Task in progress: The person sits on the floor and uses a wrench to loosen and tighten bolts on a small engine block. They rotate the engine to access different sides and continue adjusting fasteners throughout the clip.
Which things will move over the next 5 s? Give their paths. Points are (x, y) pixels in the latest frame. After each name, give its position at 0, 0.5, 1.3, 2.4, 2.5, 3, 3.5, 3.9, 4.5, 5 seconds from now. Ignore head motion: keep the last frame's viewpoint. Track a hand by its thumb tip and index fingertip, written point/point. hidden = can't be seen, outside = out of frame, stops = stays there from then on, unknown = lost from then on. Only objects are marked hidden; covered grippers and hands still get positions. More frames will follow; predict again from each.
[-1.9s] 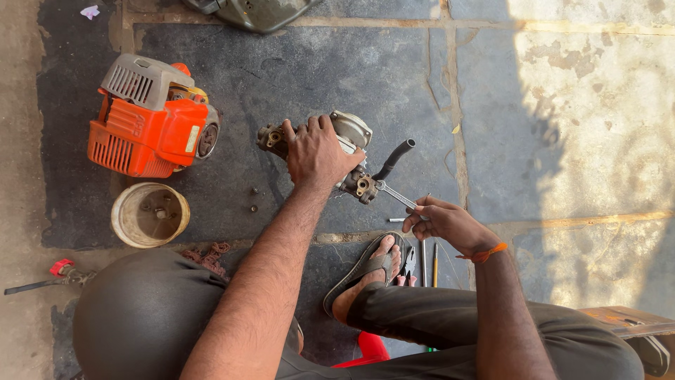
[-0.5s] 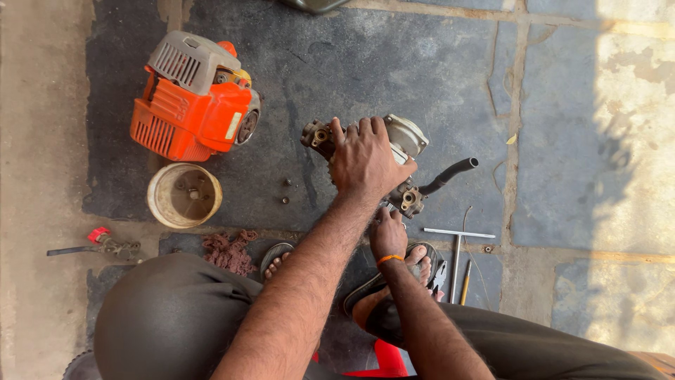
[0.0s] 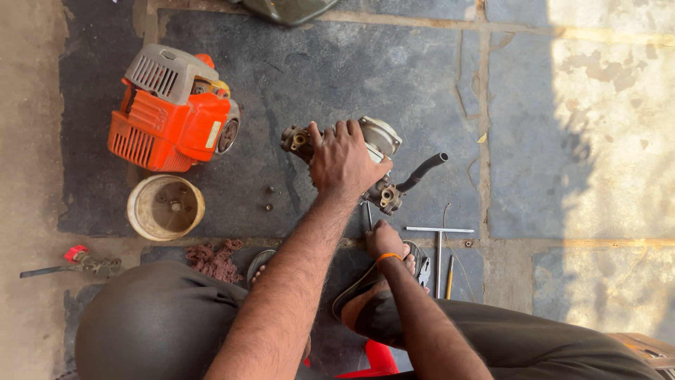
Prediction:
silver open-ended wrench: (369, 216) (462, 233) (451, 221) (452, 214) (452, 214) (448, 207) (484, 179) (453, 214) (445, 212) (441, 214)
metal engine pump block with black hose: (356, 158) (376, 173) (379, 163) (382, 159) (384, 158) (383, 152) (379, 154) (371, 160) (374, 156) (374, 154)
left hand: (389, 165)/(349, 122) (412, 178)/(368, 133) (412, 166)/(368, 125) (414, 162)/(372, 120) (415, 160)/(375, 119) (413, 154)/(372, 113) (411, 156)/(367, 114) stops
right hand: (366, 229)/(376, 228) (479, 255)/(468, 255) (478, 243)/(466, 247) (477, 234)/(465, 241) (472, 232)/(465, 245) (465, 220)/(466, 225) (498, 202)/(498, 205) (480, 233)/(467, 240) (471, 228)/(459, 237) (456, 237)/(460, 238)

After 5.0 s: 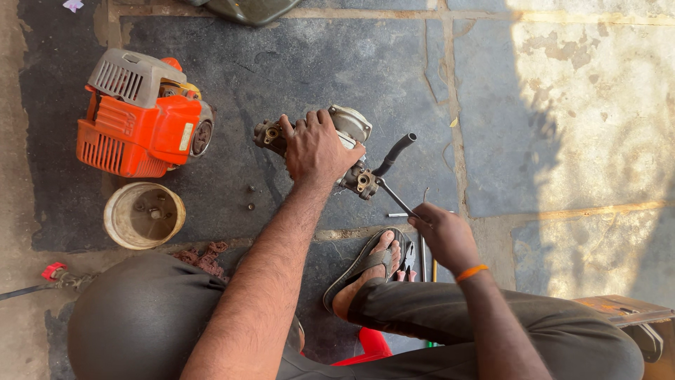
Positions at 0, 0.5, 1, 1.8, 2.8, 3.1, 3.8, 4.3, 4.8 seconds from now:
silver open-ended wrench: (398, 199) (408, 201) (406, 222) (394, 223) (372, 208) (371, 211) (359, 208) (358, 201) (360, 208)
metal engine pump block with black hose: (330, 149) (329, 155) (328, 186) (312, 177) (308, 157) (306, 159) (304, 158) stops
left hand: (359, 149)/(318, 116) (359, 152)/(317, 118) (382, 220)/(360, 218) (364, 215)/(361, 223) (344, 196)/(356, 203) (342, 197)/(353, 203) (343, 196)/(350, 205) (350, 179)/(347, 203) (349, 181)/(342, 201)
right hand: (411, 219)/(416, 220) (411, 222)/(416, 225) (418, 229)/(418, 234) (421, 243)/(433, 251) (383, 211)/(386, 218) (382, 214)/(384, 218) (366, 216)/(369, 226) (354, 221)/(348, 222) (362, 229)/(366, 231)

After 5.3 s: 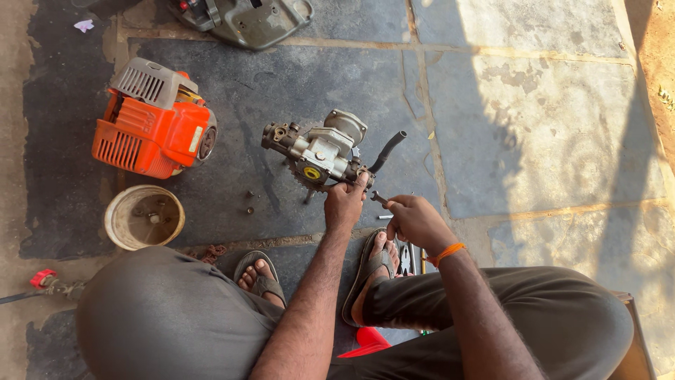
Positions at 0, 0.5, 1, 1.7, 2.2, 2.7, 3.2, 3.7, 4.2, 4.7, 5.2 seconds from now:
silver open-ended wrench: (383, 201) (372, 201) (365, 200) (337, 238) (319, 262) stops
metal engine pump block with black hose: (323, 152) (322, 152) (322, 152) (325, 154) (324, 154) (324, 153) (336, 158) (330, 152) stops
left hand: (367, 175)/(362, 200) (366, 176)/(361, 200) (368, 175)/(358, 195) (374, 190)/(369, 196) (372, 187)/(366, 195) (369, 188)/(365, 197) (352, 173)/(332, 135) (340, 168)/(313, 137) stops
right hand: (392, 204)/(384, 206) (375, 208)/(374, 207) (365, 214)/(369, 217) (341, 272)/(349, 270) (351, 231)/(357, 231) (379, 189)/(373, 194) (377, 188)/(373, 197) (374, 185)/(371, 193) (371, 190)/(366, 194) (372, 186)/(366, 194) (371, 191)/(367, 193)

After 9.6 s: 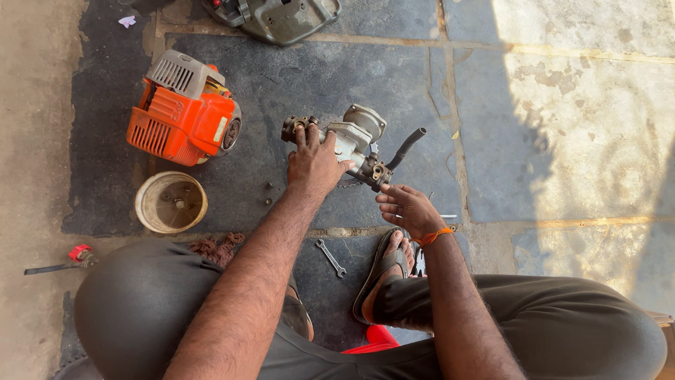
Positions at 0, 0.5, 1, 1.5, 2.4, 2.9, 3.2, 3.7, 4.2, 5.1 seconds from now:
long thin bolt: hidden hidden (379, 190) (385, 189) (387, 185) (370, 211) hidden hidden hidden hidden
right hand: (388, 187)/(384, 192) (388, 185)/(383, 191) (390, 184)/(383, 195) (393, 188)/(386, 189) (399, 188)/(392, 189) (374, 210)/(368, 215) (306, 214)/(310, 217) (408, 163)/(401, 171) (394, 162)/(392, 166) (392, 161)/(390, 163)

